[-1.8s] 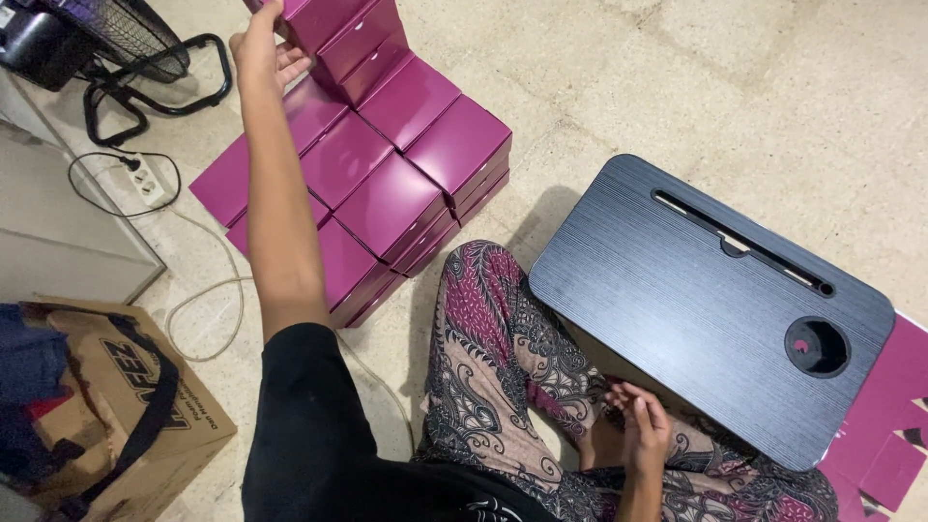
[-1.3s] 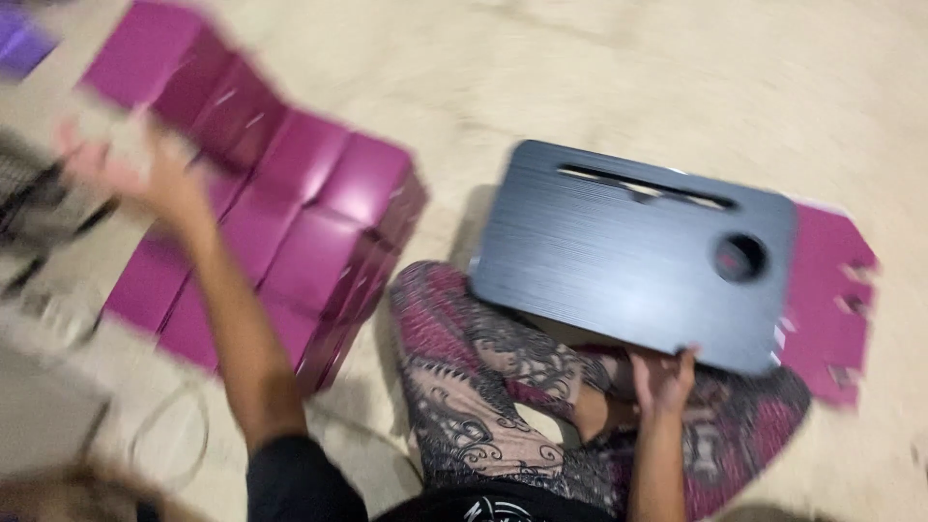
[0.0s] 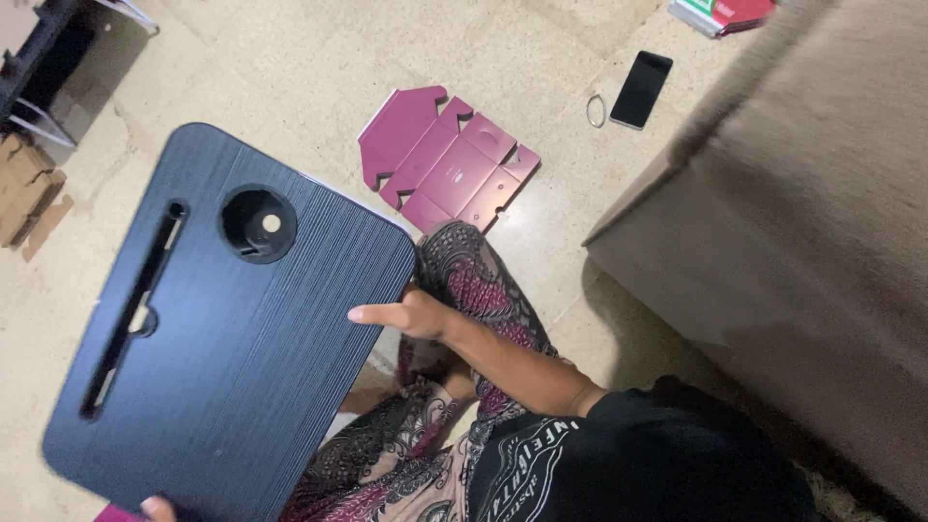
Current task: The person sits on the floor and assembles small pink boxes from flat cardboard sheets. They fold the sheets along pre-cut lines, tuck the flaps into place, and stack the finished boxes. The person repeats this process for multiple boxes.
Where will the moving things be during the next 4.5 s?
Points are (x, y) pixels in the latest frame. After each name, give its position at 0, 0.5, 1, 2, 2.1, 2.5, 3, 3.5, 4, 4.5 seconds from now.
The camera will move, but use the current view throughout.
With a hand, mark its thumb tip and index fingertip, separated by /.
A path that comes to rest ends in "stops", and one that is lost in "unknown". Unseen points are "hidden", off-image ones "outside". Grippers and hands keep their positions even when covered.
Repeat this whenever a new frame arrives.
dark lap desk: (225, 331) (186, 370) (205, 380) (316, 351) stops
flat pink cardboard sheet: (447, 162) (447, 162) (447, 162) (447, 162) (447, 162) (447, 162) (422, 158) (422, 157) (423, 159) (412, 122)
stack of flat pink sheets: (448, 167) (448, 167) (448, 167) (448, 167) (448, 167) (448, 167) (422, 160) (421, 160) (415, 162) (436, 186)
right hand: (375, 333)/(357, 298) (361, 367)/(356, 347) (397, 361)/(395, 370) (401, 341)/(440, 347) (406, 335)/(424, 357) (490, 293)/(469, 293) (473, 153)/(491, 118) (480, 152)/(496, 118) (489, 124)/(496, 121) (456, 94)/(447, 82)

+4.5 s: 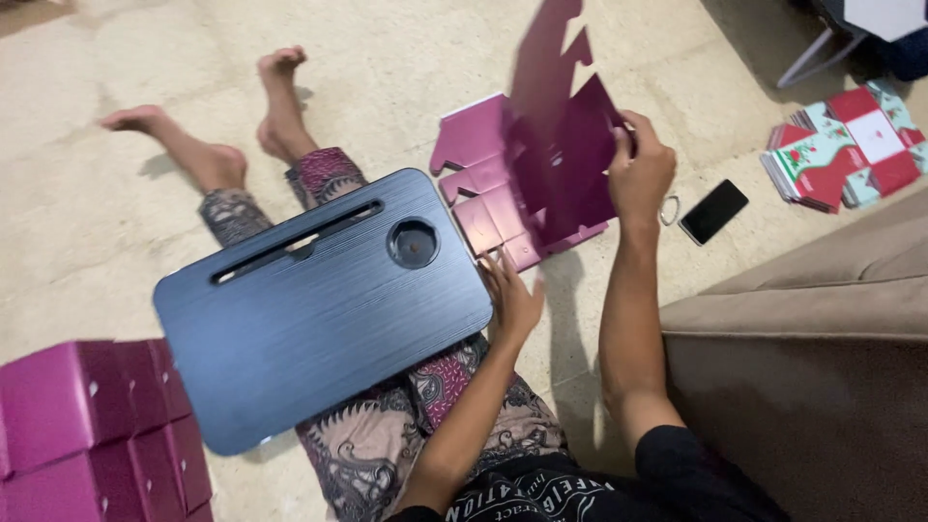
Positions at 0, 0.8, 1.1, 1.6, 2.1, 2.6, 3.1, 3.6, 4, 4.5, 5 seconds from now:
dark lap desk: (322, 307) (332, 294) (328, 289) (341, 344) (354, 411) (386, 378) (376, 358) stops
flat pink cardboard sheet: (558, 130) (399, 239) (387, 284) (413, 310) (463, 387) (378, 403) (391, 384) (367, 392) (405, 374) (410, 361) (410, 377)
left hand: (542, 282)/(500, 249) (185, 359)/(156, 365) (198, 365)/(195, 358) (217, 418)/(206, 408) (342, 434)/(310, 398) (316, 460)/(346, 403) (321, 476)/(326, 438) (317, 489)/(283, 458) (346, 485)/(283, 465) (352, 275)/(328, 248) (334, 334)/(336, 330)
right hand: (614, 130)/(615, 115) (531, 254)/(533, 239) (480, 293)/(480, 278) (511, 330)/(510, 319) (483, 442)/(505, 424) outside/(308, 507) (372, 493)/(369, 425) outside/(334, 469) (368, 461)/(366, 397) (372, 450)/(366, 395) (371, 440)/(361, 387)

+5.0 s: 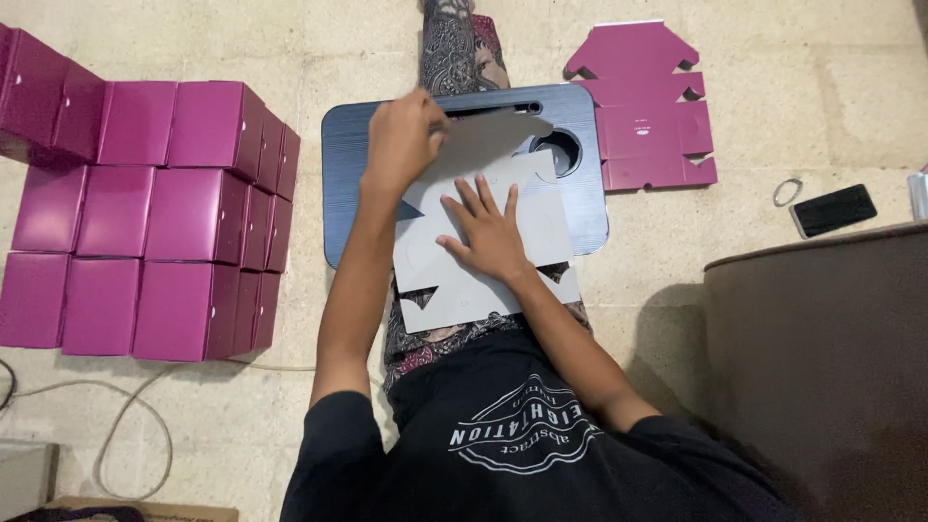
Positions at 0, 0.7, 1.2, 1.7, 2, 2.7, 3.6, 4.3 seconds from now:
left hand: (443, 132)/(447, 128) (451, 248)/(455, 199) (474, 246)/(466, 192) (431, 217)/(456, 187) (411, 165)/(443, 136) (438, 268)/(468, 245) (475, 219)/(458, 180) (392, 189)/(398, 184)
right hand: (439, 238)/(444, 197) (467, 208)/(477, 192) (458, 222)/(465, 186) (499, 216)/(504, 199) (465, 270)/(460, 237) (472, 333)/(463, 293) (468, 223)/(471, 179) (562, 175)/(550, 166)

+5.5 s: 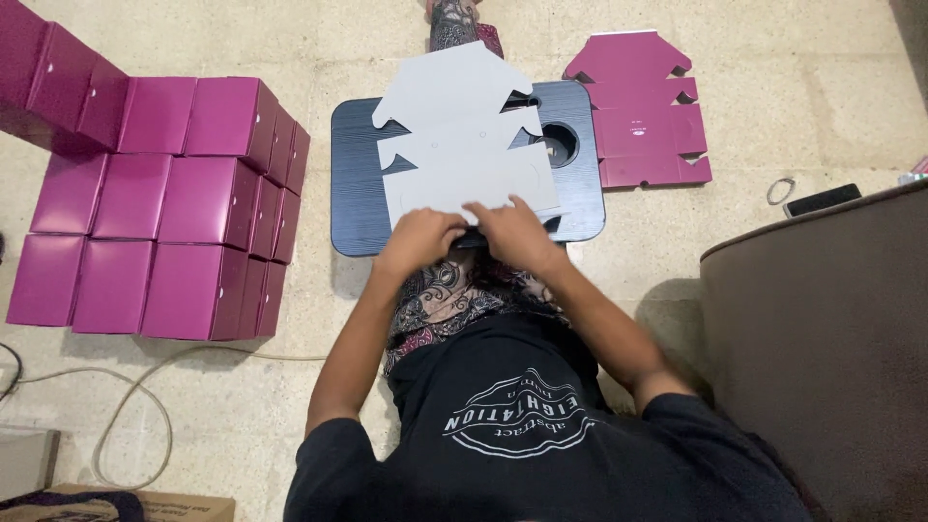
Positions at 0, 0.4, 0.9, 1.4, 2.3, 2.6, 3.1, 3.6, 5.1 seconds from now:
flat pink cardboard sheet: (464, 148) (458, 137) (462, 125) (439, 138) (438, 213) (440, 213) stops
left hand: (458, 235)/(467, 231) (460, 199)/(458, 183) (442, 219)/(460, 206) (440, 221)/(418, 177) (485, 160)/(475, 115) (494, 150)/(492, 143) (493, 159)/(492, 157) (455, 179)/(443, 131) (449, 197)/(462, 179)
right hand: (486, 233)/(469, 211) (458, 198)/(454, 158) (460, 245)/(468, 197) (472, 227)/(471, 188) (500, 136)/(500, 129) (518, 144)/(509, 132) (511, 167)/(501, 158) (481, 205)/(503, 158) (446, 227)/(461, 172)

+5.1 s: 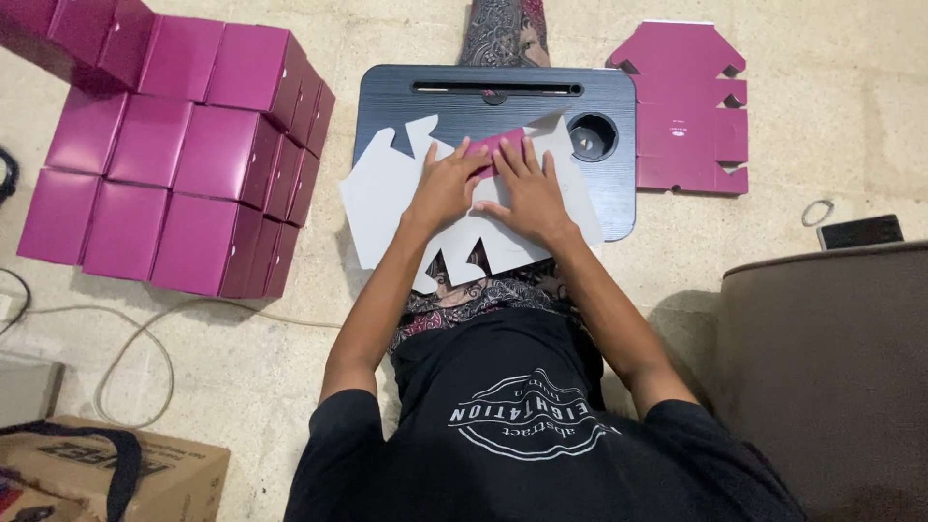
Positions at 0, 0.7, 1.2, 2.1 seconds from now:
flat pink cardboard sheet: (471, 200) (473, 194) (478, 194) (490, 192)
left hand: (478, 180)/(493, 162) (457, 145)/(450, 91) (456, 136)/(444, 116) (421, 177)/(382, 121)
right hand: (471, 210)/(493, 155) (470, 194)/(472, 175) (451, 175)/(452, 170) (436, 204)/(444, 156)

